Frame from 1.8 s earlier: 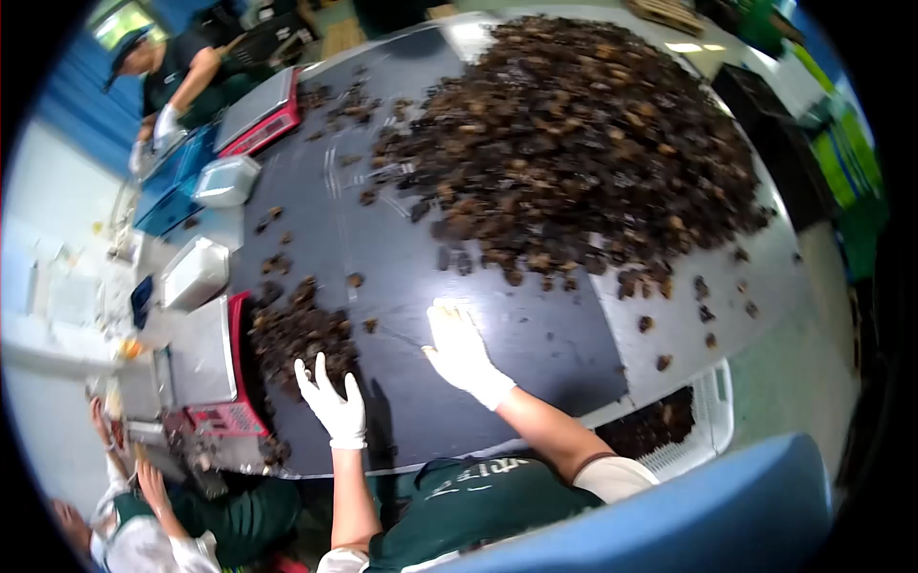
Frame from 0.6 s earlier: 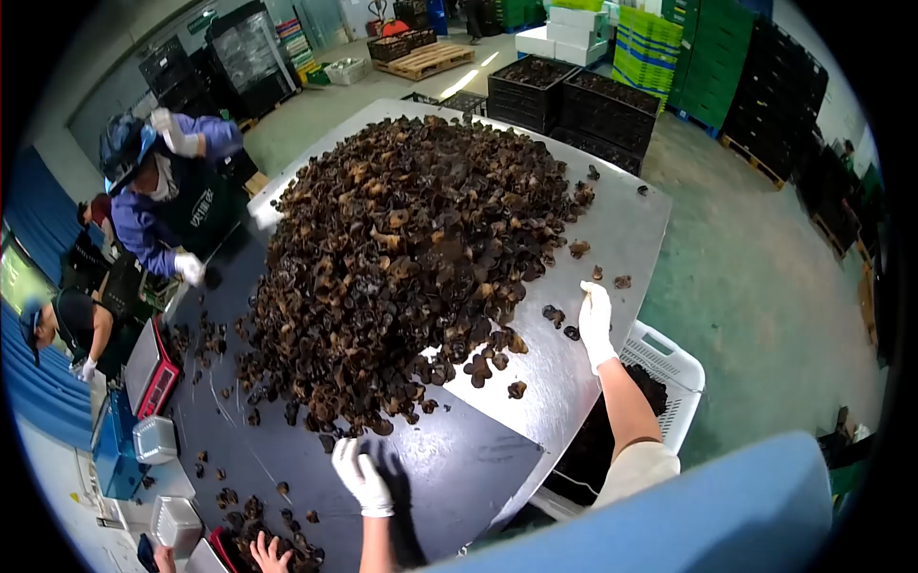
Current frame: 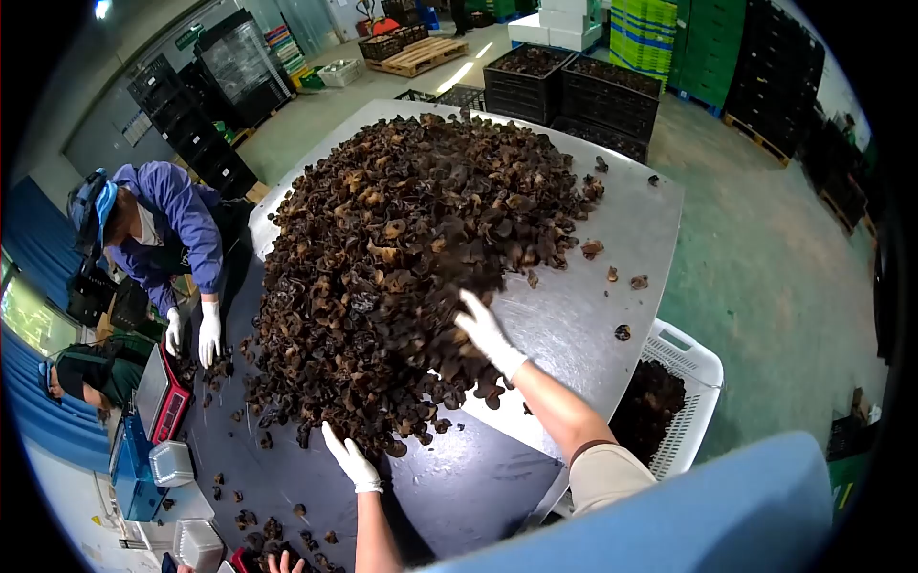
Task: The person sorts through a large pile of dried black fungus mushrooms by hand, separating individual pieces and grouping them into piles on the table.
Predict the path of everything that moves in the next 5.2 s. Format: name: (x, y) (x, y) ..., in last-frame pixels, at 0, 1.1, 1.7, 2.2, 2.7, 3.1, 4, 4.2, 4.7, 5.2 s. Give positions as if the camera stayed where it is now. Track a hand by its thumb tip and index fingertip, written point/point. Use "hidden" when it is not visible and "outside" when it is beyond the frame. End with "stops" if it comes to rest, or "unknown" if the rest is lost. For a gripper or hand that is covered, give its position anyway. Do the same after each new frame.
large heap of black fungus: (402, 265) (403, 291) (394, 271) (396, 269) (408, 291) (412, 306) (389, 317) stops
handful of black fungus pieces: hidden hidden hidden hidden hidden (409, 493) (417, 522) (399, 537) (421, 528) (402, 540)
left hand: (347, 435)/(325, 421) (335, 487)/(325, 465) (330, 480)/(320, 460) (294, 424)/(281, 363) outside/(596, 540) (368, 524)/(355, 509) (417, 530)/(396, 516) (375, 544)/(359, 534) (409, 508)/(394, 485) (356, 530)/(341, 512)
right hand: (454, 317)/(459, 291) (513, 328)/(518, 305) (439, 387)/(452, 349) (438, 389)/(443, 351) (442, 392)/(452, 352) (474, 429)/(466, 403) (432, 498)/(416, 483) (454, 486)/(438, 482) (450, 517)/(431, 483) (415, 512)/(397, 481)

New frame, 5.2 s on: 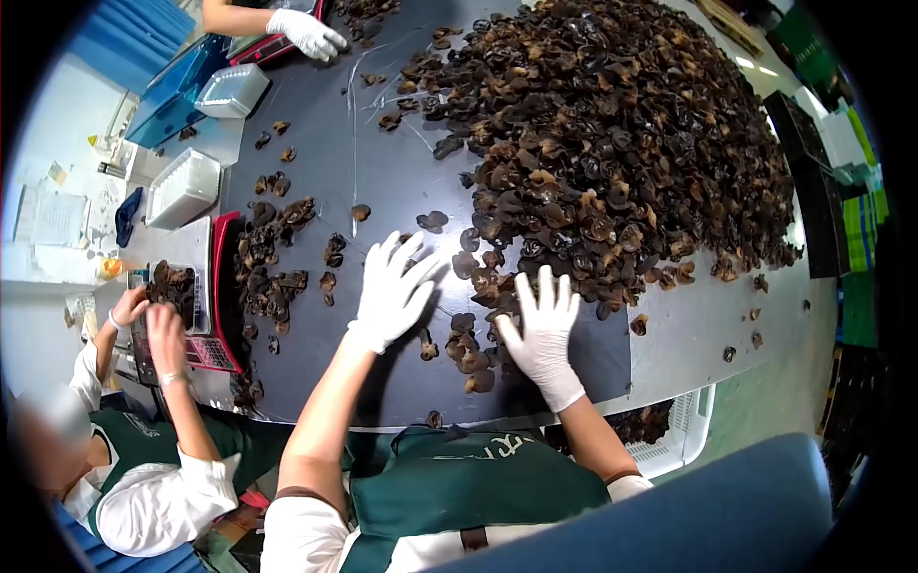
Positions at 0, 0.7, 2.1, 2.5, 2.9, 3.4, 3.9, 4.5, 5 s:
handful of black fungus pieces: (473, 337) (444, 336) (408, 322) (404, 324) (401, 324) (398, 314) (342, 274) (292, 270) hidden
left hand: (429, 285)/(437, 254) (440, 372)/(444, 359) (524, 362)/(528, 328) (524, 357)/(526, 325) (495, 348)/(507, 315) (471, 337)/(471, 309) (351, 276)/(340, 249) (329, 247)/(326, 252) (439, 237)/(434, 208)
right hand: (501, 318)/(523, 274) (489, 305)/(484, 288) (431, 341)/(425, 333) (423, 345)/(416, 331) (421, 353)/(418, 333) (498, 317)/(492, 306) (623, 435)/(623, 430) (591, 348)/(589, 338) (522, 328)/(530, 288)

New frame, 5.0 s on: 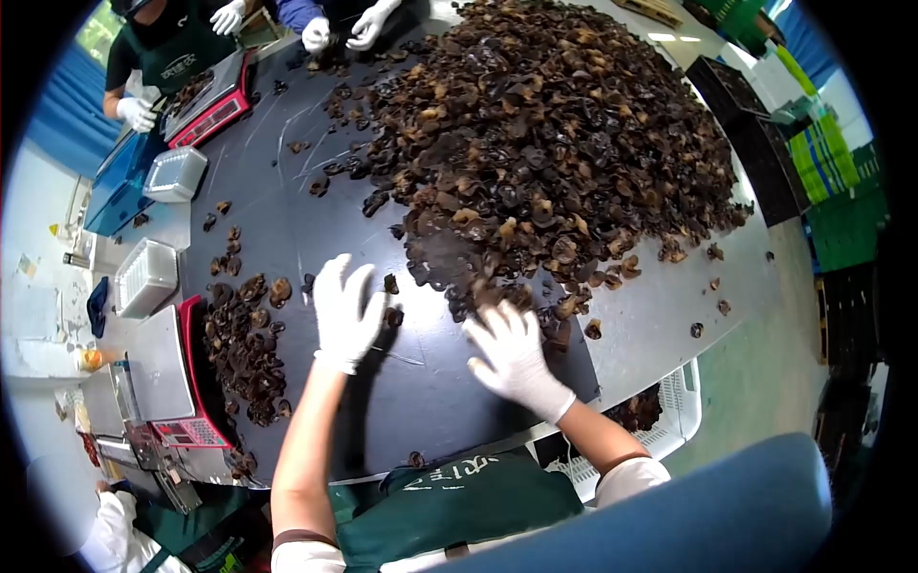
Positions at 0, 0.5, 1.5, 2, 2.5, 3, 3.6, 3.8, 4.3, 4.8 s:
bunch of black fungus pieces: (491, 301) (458, 340) (433, 383) (433, 383) (433, 383) (444, 378) (367, 379) (409, 395) (409, 395) (400, 388)
left hand: (377, 294)/(366, 269) (435, 368)/(432, 355) (343, 368)/(343, 355) (447, 449)/(429, 418) (464, 443)/(467, 430) (441, 318)/(450, 295) (289, 333)/(287, 313) (355, 324)/(352, 303) (479, 326)/(483, 300) (394, 377)/(376, 331)
right hand: (474, 360)/(472, 323) (469, 402)/(467, 358) (505, 336)/(492, 317) (546, 433)/(540, 423) (533, 409)/(527, 403) (485, 378)/(486, 332) (390, 423)/(382, 399) (535, 309)/(556, 280) (549, 355)/(555, 327) (451, 457)/(441, 430)

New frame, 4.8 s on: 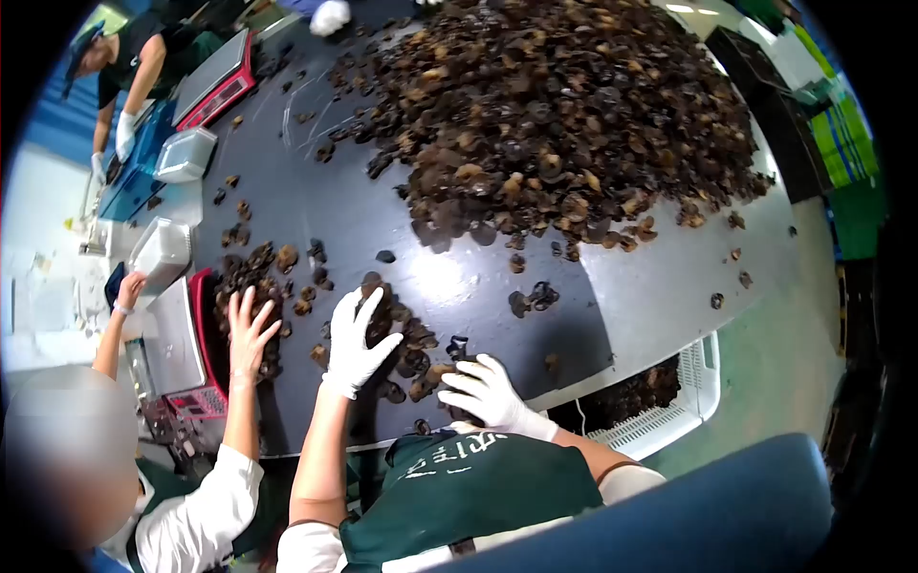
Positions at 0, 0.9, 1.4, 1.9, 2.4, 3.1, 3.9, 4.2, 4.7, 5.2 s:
bunch of black fungus pieces: (404, 351) (385, 335) (352, 352) (352, 352) (324, 316) hidden hidden hidden hidden hidden
cluster of black fungus pieces: hidden hidden hidden hidden hidden (455, 223) (448, 271) (442, 301) (410, 330) (390, 338)
left hand: (397, 339)/(379, 291) (402, 392)/(403, 385) (383, 431)/(374, 421) (397, 414)/(397, 403) (361, 290)/(365, 269) (405, 251)/(393, 220) (413, 289)/(414, 272) (440, 305)/(437, 269) (366, 342)/(359, 311) (369, 367)/(362, 344)
right hand: (453, 423)/(443, 394) (412, 391)/(396, 342) (395, 293)/(396, 281) (572, 415)/(559, 408) (531, 403)/(524, 379) (488, 336)/(482, 305) (499, 287)/(500, 271) (447, 309)/(444, 259) (490, 329)/(501, 283) (446, 297)/(441, 269)

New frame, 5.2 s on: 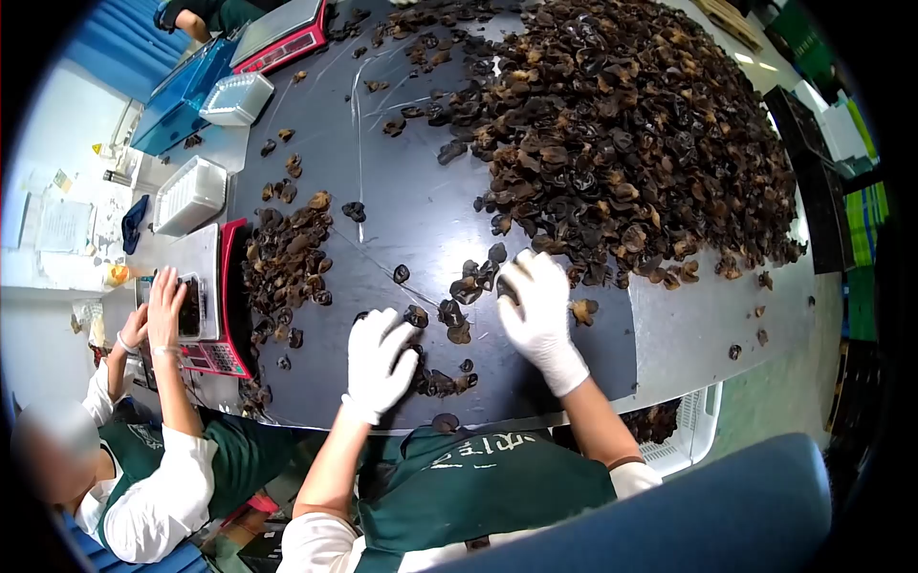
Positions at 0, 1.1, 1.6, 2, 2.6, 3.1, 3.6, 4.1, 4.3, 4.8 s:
cluster of black fungus pieces: (438, 329) (399, 335) (376, 337) (378, 335) (362, 319) (369, 315) (371, 320) (303, 281) (297, 257) hidden
tan fungus piece: (584, 311) (584, 311) (584, 311) (584, 311) (584, 311) (584, 311) (584, 311) (584, 311) (584, 311) (614, 287)
left hand: (410, 355)/(409, 330) (449, 427)/(449, 421) (321, 348)/(304, 332) (379, 394)/(353, 360) (315, 326)/(298, 306) (337, 291)/(327, 282) (508, 411)/(514, 386) (341, 286)/(336, 275) (318, 266)/(302, 252) (450, 243)/(446, 239)
right hand: (506, 300)/(508, 271) (513, 293)/(513, 287) (391, 337)/(388, 290) (433, 354)/(409, 301) (406, 315)/(394, 280) (465, 352)/(453, 326) (529, 332)/(524, 318) (504, 348)/(507, 343) (595, 425)/(596, 416) (537, 360)/(543, 346)

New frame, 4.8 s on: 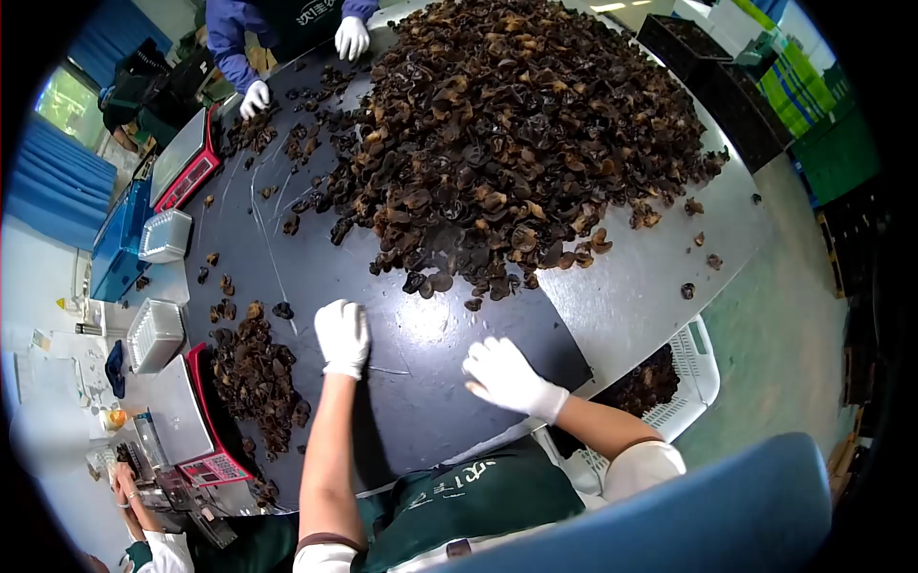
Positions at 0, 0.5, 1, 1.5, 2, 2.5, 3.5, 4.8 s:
small batch of black and brown fungus: hidden (436, 275) (426, 266) (455, 302) (443, 346) (424, 387) (436, 387) (363, 389)
tan fungus piece: (520, 292) (540, 258) hidden hidden hidden hidden hidden hidden
left hand: (362, 311)/(357, 310) (297, 311)/(285, 299) (380, 226)/(364, 206) (438, 322)/(434, 304) (429, 369)/(423, 341) (380, 348)/(367, 328) (413, 344)/(408, 328) (377, 403)/(347, 361)
right hand: (472, 384)/(473, 370) (535, 266)/(541, 261) (458, 303)/(452, 281) (481, 307)/(484, 271) (472, 350)/(475, 305) (490, 384)/(481, 366) (520, 368)/(515, 360) (517, 416)/(516, 392)

